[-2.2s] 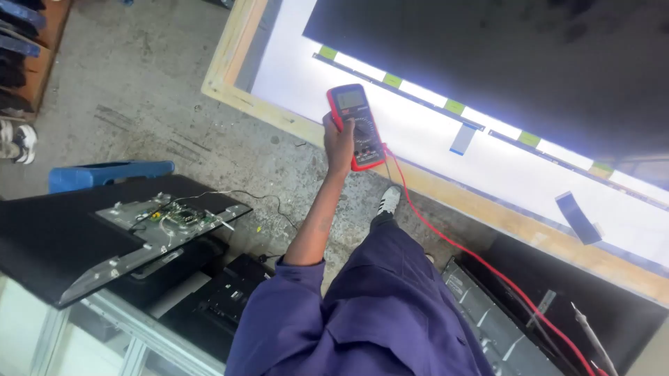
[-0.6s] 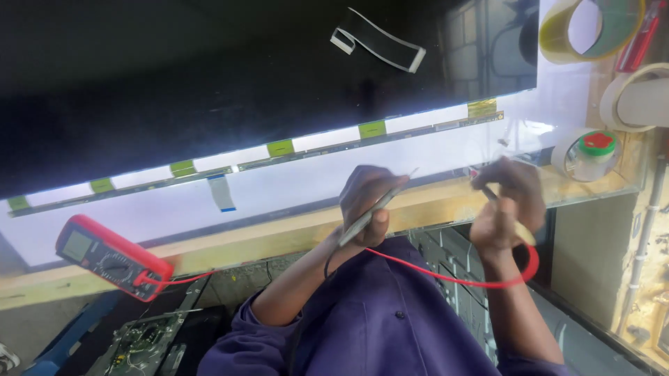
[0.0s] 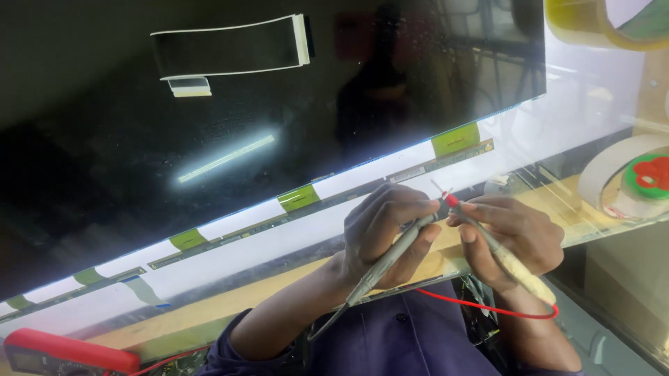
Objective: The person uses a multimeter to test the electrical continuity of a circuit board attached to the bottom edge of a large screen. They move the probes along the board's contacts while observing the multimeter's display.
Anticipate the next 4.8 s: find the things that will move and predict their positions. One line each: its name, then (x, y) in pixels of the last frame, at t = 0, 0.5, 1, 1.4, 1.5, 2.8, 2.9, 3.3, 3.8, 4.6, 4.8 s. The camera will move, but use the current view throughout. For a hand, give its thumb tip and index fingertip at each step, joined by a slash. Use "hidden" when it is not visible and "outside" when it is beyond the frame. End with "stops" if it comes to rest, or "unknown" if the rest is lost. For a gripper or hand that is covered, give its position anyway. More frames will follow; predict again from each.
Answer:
taped test probe with red lead: (500, 252) (502, 250) (524, 241) (515, 249) (513, 247) (511, 244) (511, 243) (511, 222) (508, 229) (513, 239) (515, 237)
gray test probe with black lead: (390, 259) (394, 254) (391, 251) (400, 233) (397, 229) (404, 228) (403, 229) (413, 227) (409, 224) stops
left hand: (432, 225)/(432, 208) (433, 218)/(434, 205) (431, 213)/(431, 198) (439, 193)/(432, 180) (438, 192)/(431, 179) (439, 184)/(432, 177) (440, 185)/(433, 179) (439, 192)/(434, 180) (438, 189)/(433, 172) (442, 186)/(436, 176) (444, 184)/(436, 175)
right hand: (464, 227)/(472, 209) (473, 224)/(472, 213) (498, 219)/(497, 195) (467, 198)/(478, 193) (465, 198)/(463, 196) (460, 195)/(469, 196) (461, 196)/(472, 195) (471, 191)/(466, 189) (465, 182)/(471, 173) (463, 188)/(470, 192) (465, 191)/(471, 193)

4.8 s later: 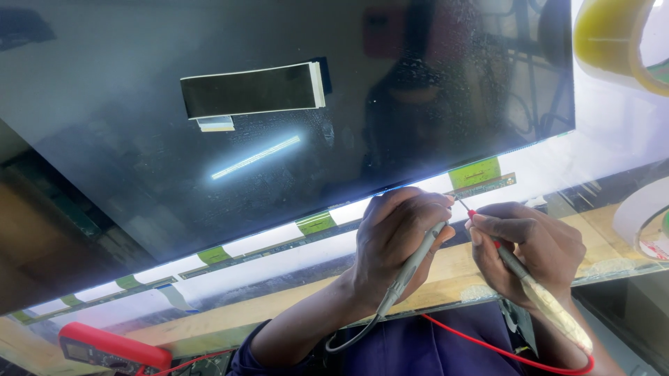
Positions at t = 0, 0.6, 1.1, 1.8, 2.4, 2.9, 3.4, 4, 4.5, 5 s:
red digital multimeter: (113, 350) (113, 350) (113, 350) (113, 350) (113, 350) (113, 350) (113, 350) (113, 350) (113, 350) outside
taped test probe with red lead: (527, 281) (533, 278) (531, 277) (507, 182) (530, 275) (528, 276) (536, 283) (537, 282) (544, 230) (549, 193)
gray test probe with black lead: (412, 265) (410, 266) (409, 266) (426, 245) (407, 266) (407, 267) (409, 263) (410, 264) (280, 371) hidden
left hand: (451, 224)/(442, 214) (450, 224)/(443, 214) (450, 225)/(444, 214) (454, 221)/(449, 206) (447, 224)/(442, 216) (449, 225)/(441, 216) (450, 226)/(447, 211) (453, 224)/(448, 211) (271, 326)/(287, 313) (149, 362)/(145, 374)
right hand: (476, 228)/(482, 230) (482, 223)/(488, 219) (481, 222)/(483, 218) (507, 185)/(496, 193) (478, 224)/(482, 217) (474, 226)/(480, 222) (485, 225)/(485, 223) (488, 227)/(486, 219) unknown

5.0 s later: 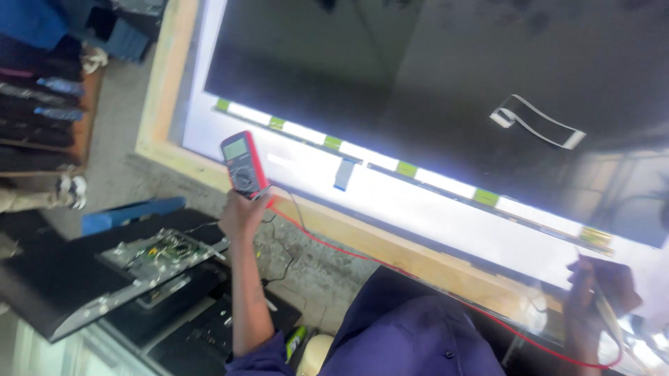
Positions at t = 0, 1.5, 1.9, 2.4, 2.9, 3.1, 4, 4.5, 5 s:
red digital multimeter: (244, 166) (528, 93) stops
taped test probe with red lead: (604, 306) (627, 324) (618, 322) (615, 318) (617, 313) (616, 313) (604, 319) (614, 317) (614, 314)
gray test probe with black lead: hidden (529, 171) (581, 242) (592, 234) (591, 233) (588, 234) (594, 238) (590, 229) (591, 228)
left hand: (272, 189)/(245, 196) (551, 167)/(531, 119) (636, 247)/(611, 247) (625, 255)/(622, 241) (624, 252)/(617, 241) (622, 253)/(615, 242) (623, 252)/(618, 248) (628, 247)/(615, 241) (627, 245)/(615, 241)
right hand: (592, 261)/(576, 271) (619, 279)/(607, 279) (611, 281)/(610, 282) (610, 274)/(609, 278) (614, 272)/(610, 276) (613, 272)/(610, 277) (600, 281)/(598, 281) (607, 273)/(605, 279) (603, 271)/(605, 276)

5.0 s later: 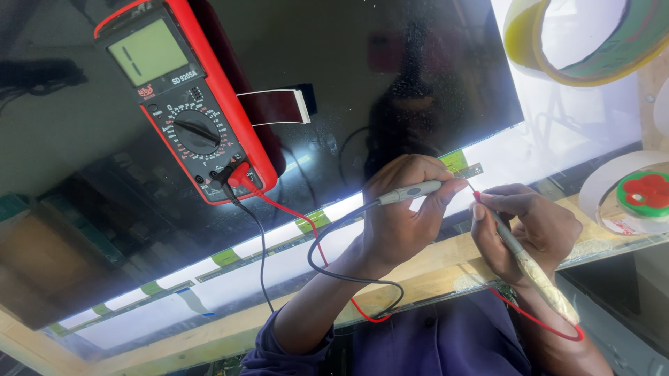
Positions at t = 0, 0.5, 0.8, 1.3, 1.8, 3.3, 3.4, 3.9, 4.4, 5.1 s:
taped test probe with red lead: (524, 258) (515, 229) (517, 236) (526, 261) (530, 264) (523, 260) (522, 260) (525, 260) (526, 241) (506, 328)
gray test probe with black lead: (410, 192) (413, 192) (415, 191) (411, 194) (414, 195) (406, 189) (406, 190) (408, 190) (415, 186) (447, 330)
left hand: (461, 182)/(448, 181) (457, 189)/(444, 190) (457, 187)/(446, 187) (462, 184)/(449, 187) (461, 185)/(449, 186) (455, 181)/(442, 181) (455, 181)/(442, 181) (457, 181)/(442, 183) (456, 184)/(441, 185) (502, 315)/(481, 270)
right hand: (478, 201)/(485, 204) (482, 200)/(480, 194) (479, 201)/(484, 189) (482, 205)/(487, 208) (485, 205)/(489, 200) (479, 205)/(483, 208) (479, 204)/(483, 208) (476, 205)/(482, 208) (481, 202)/(483, 194) (493, 279)/(498, 268)

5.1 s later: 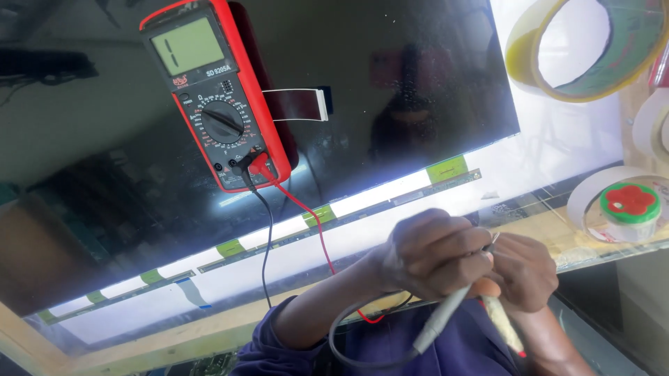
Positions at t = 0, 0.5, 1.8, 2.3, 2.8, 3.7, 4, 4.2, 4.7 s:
taped test probe with red lead: (498, 313) (454, 306) (383, 268) (400, 231) (398, 230) (399, 229) (395, 231) (396, 231) (402, 228)
gray test probe with black lead: (445, 309) (418, 299) (510, 242) (505, 242) (506, 241) (508, 241) (505, 243) (506, 243) (506, 233)
left hand: (496, 293)/(477, 258) (445, 293)/(434, 253) (417, 241)/(412, 215) (433, 198)/(431, 196) stops
right hand: (486, 272)/(490, 264) (466, 233)/(465, 230) (467, 206)/(477, 201) (465, 203)/(472, 208) (466, 201)/(473, 207) (464, 199)/(471, 199) (464, 202)/(470, 206) (464, 201)/(471, 207) (468, 196)/(476, 201)

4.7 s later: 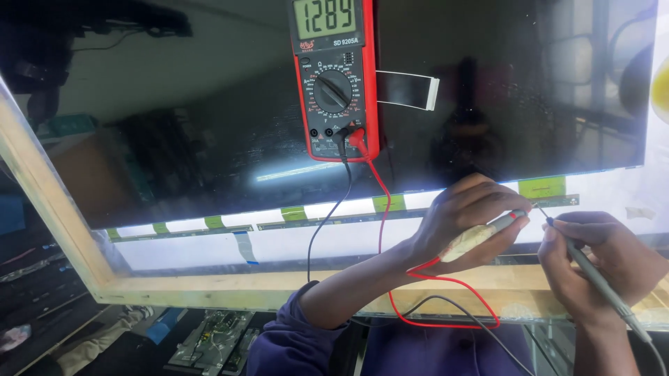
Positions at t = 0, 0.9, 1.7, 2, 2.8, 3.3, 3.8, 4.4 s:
taped test probe with red lead: (480, 236) (477, 234) (475, 235) (475, 237) (475, 234) (477, 234) (466, 231) (470, 230)
gray test probe with black lead: (590, 270) (593, 281) (593, 281) (596, 281) (600, 277) (598, 279) (600, 279) (594, 277)

